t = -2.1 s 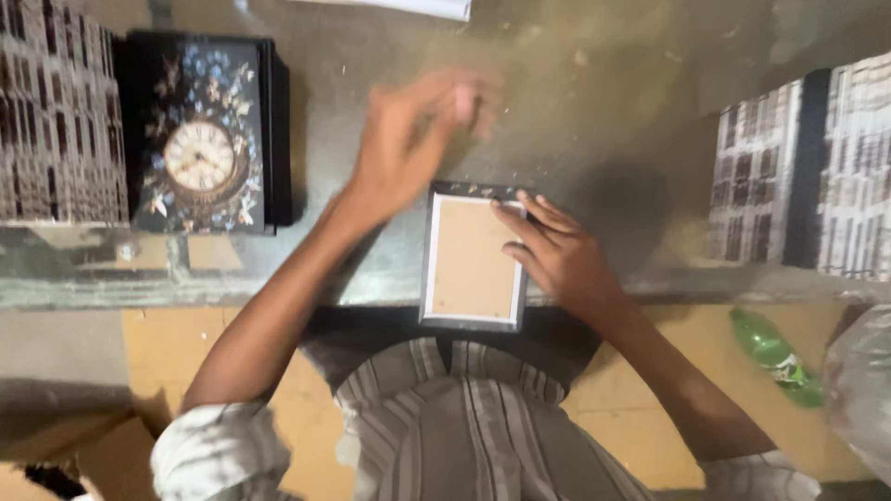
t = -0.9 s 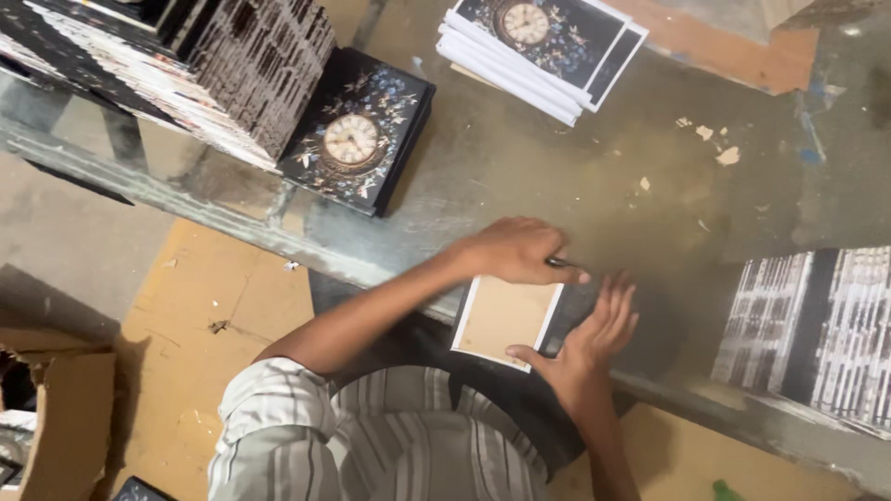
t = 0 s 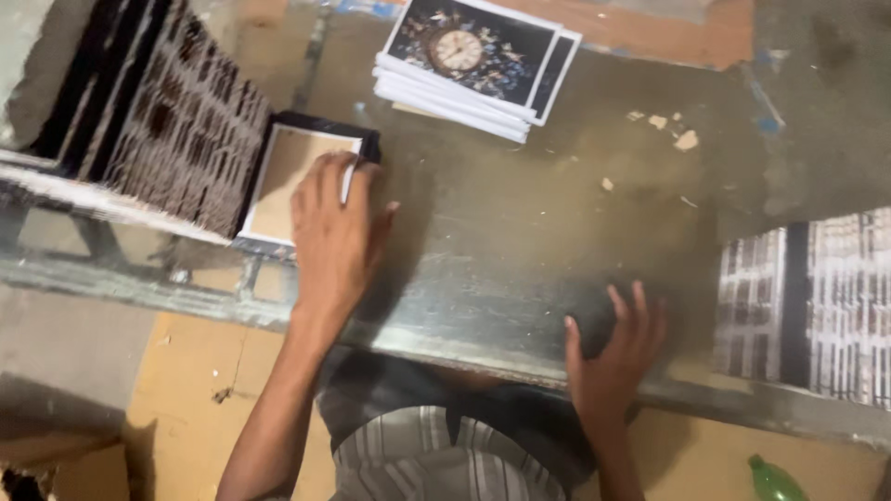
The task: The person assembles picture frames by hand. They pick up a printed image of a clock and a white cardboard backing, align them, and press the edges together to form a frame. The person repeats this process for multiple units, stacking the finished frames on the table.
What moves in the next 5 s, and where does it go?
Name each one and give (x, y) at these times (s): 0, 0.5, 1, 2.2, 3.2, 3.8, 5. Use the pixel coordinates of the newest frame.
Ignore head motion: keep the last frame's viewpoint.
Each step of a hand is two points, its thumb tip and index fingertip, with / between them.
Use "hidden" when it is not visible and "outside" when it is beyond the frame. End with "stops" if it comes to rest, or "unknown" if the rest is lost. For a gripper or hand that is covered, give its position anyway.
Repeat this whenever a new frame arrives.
left hand: (393, 211)/(373, 171) (551, 106)/(551, 97) (535, 60)/(524, 58) (515, 58)/(513, 55) (534, 110)/(525, 105) (539, 105)/(529, 93) (540, 57)/(519, 58)
right hand: (569, 323)/(613, 292) (578, 316)/(617, 290) (575, 314)/(605, 287) (558, 333)/(576, 309) (594, 312)/(614, 295) (589, 311)/(606, 294) (586, 309)/(599, 293)

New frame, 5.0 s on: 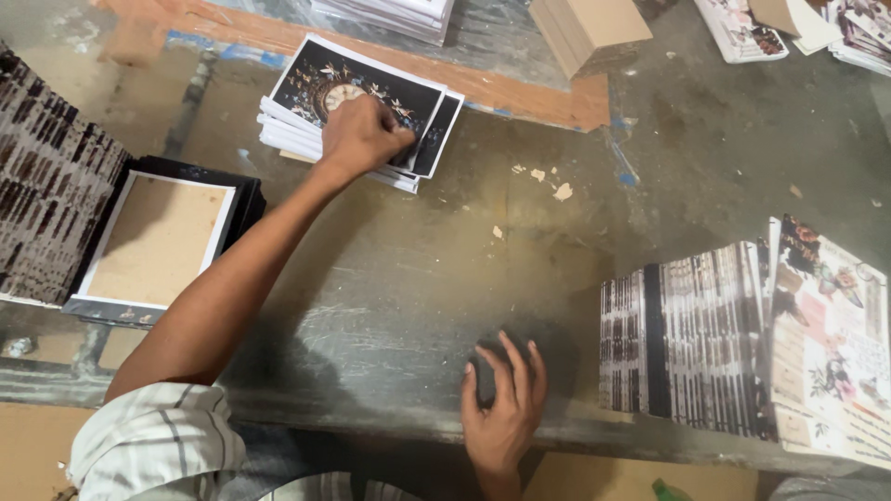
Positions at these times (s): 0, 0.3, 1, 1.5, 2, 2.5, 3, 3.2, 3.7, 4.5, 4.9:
clock-print covered cardboard panel: (358, 100) (358, 100) (358, 100) (358, 100) (358, 100) (358, 100) (358, 100) (358, 100) (358, 100) (358, 100) (335, 104)
left hand: (409, 136)/(391, 137) (430, 134)/(395, 137) (430, 116)/(395, 124) (438, 107)/(403, 107) (438, 116)/(410, 121) (439, 103)/(403, 107) (433, 99)/(397, 107) (432, 105)/(399, 110) (430, 102)/(398, 106) (433, 107)/(414, 104) (424, 84)/(410, 91)

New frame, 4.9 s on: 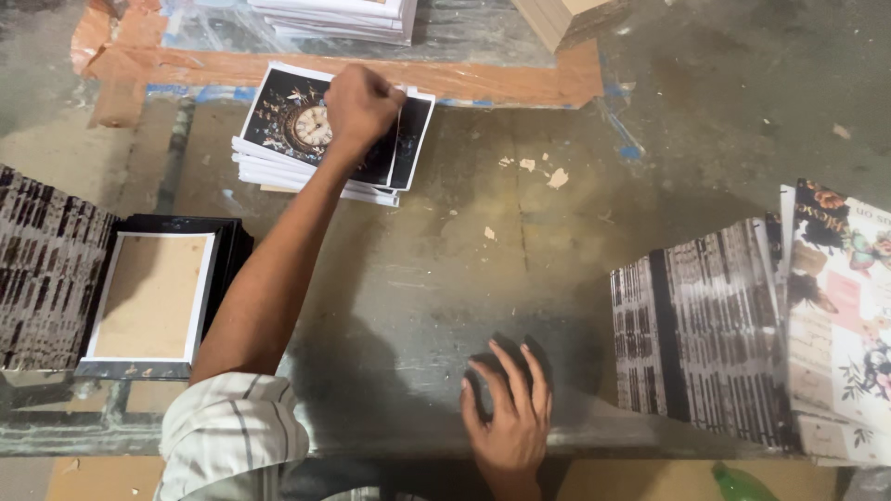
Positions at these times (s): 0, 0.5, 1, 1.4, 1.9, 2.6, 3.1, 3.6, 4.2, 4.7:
clock-print covered cardboard panel: (323, 125) (329, 136) (329, 133) (327, 135) (296, 263) (444, 498) (443, 416) (438, 396) (431, 401) (444, 408)
left hand: (400, 93)/(387, 102) (411, 103)/(388, 111) (398, 96)/(391, 105) (386, 91)/(388, 109) (202, 199)/(231, 159) (429, 449)/(468, 397) (418, 380)/(441, 358) (400, 380)/(415, 343) (415, 396)/(419, 366) (402, 402)/(367, 356)
right hand: (468, 384)/(477, 366) (473, 384)/(481, 366) (472, 384)/(479, 368) (473, 377)/(482, 362) (508, 423)/(513, 388) (529, 430)/(517, 402) (493, 377)/(499, 344) (478, 376)/(470, 352) (469, 411)/(496, 340) (469, 426)/(518, 353)

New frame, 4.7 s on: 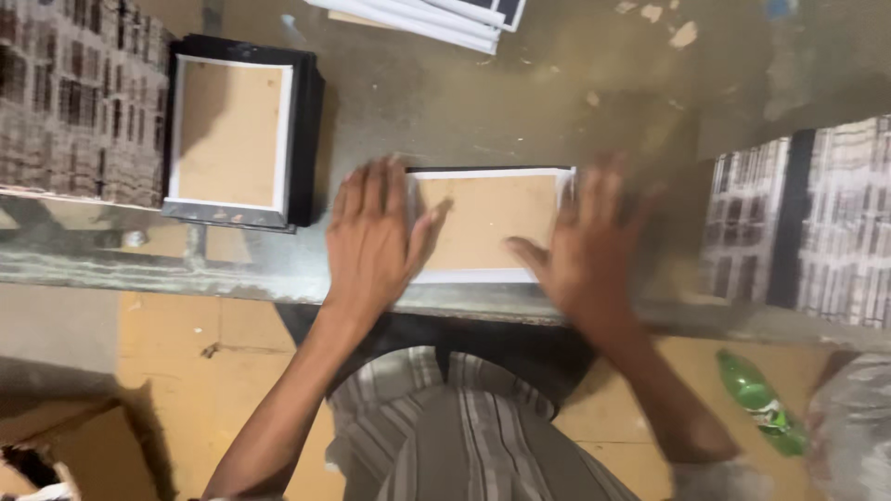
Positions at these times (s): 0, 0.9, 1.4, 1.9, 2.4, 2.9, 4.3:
clock-print covered cardboard panel: (484, 225) (530, 199) (526, 240) (523, 213) (517, 217) (546, 219) (522, 258)
left hand: (437, 217)/(397, 163) (516, 165)/(498, 202) (472, 225)/(535, 193) (479, 212)/(507, 171) (421, 200)/(432, 156) (500, 229)/(477, 245) (480, 170)/(493, 214)
right hand: (505, 246)/(570, 172) (551, 250)/(555, 216) (552, 247)/(557, 211) (557, 212)/(549, 180) (559, 245)/(639, 190) (611, 218)/(624, 179) (580, 197)/(569, 199)

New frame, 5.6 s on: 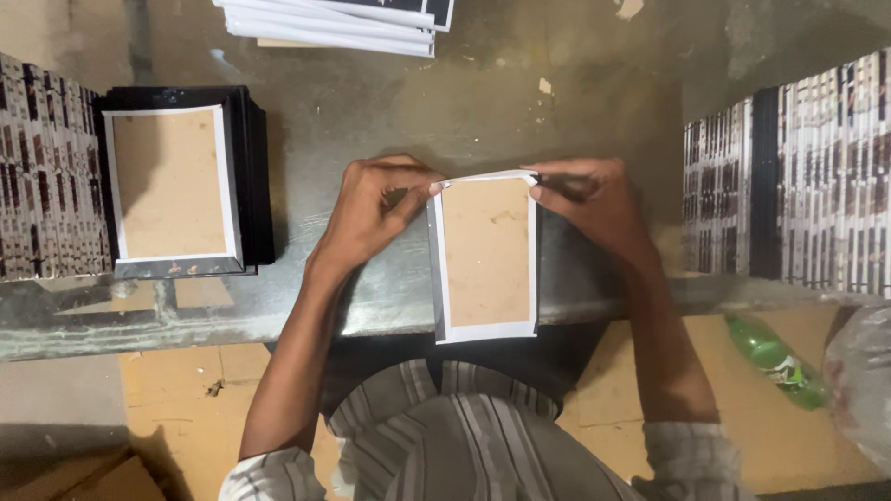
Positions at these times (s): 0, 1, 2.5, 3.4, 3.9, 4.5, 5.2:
clock-print covered cardboard panel: (484, 257) (485, 263) (488, 265) (558, 205) (506, 260) (485, 267) (448, 291)
left hand: (433, 189)/(442, 178) (448, 227)/(467, 197) (480, 157)/(462, 162) (468, 272)/(461, 294) (437, 216)/(470, 238) (454, 245)/(470, 217) (441, 277)/(456, 228)
right hand: (533, 188)/(528, 168) (494, 242)/(486, 183) (492, 284)/(586, 187) (568, 218)/(581, 192) (592, 208)/(564, 214) (543, 220)/(535, 213) (481, 273)/(488, 227)

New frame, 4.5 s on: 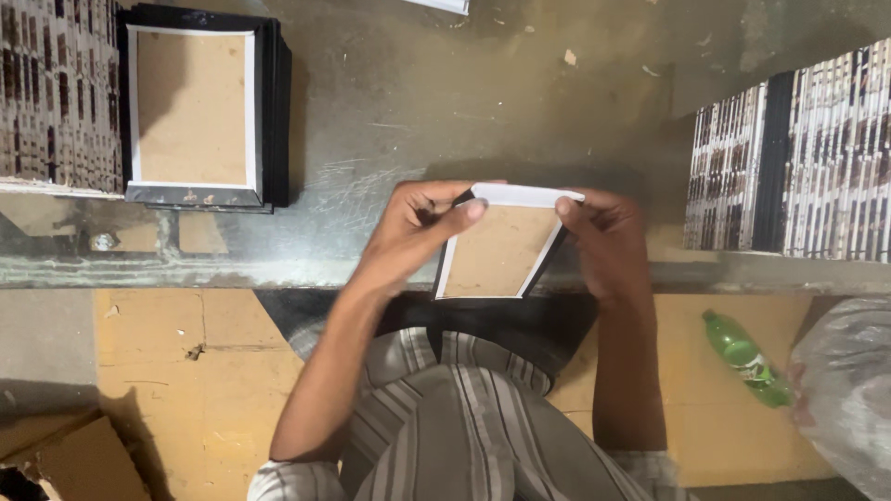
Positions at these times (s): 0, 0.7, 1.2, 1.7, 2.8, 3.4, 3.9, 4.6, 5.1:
clock-print covered cardboard panel: (501, 242) (459, 266) (468, 250) (445, 259) (202, 78) stops
left hand: (481, 212)/(497, 187) (455, 251)/(474, 203) (511, 101)/(507, 80) (545, 170)/(559, 141) outside outside outside outside outside
right hand: (560, 203)/(551, 196) (494, 250)/(506, 205) (490, 256)/(494, 213) (467, 248)/(565, 181) (526, 209)/(584, 162) (528, 201)/(564, 158) (531, 199)/(565, 161) (530, 190)/(560, 155) (535, 186)/(564, 153)

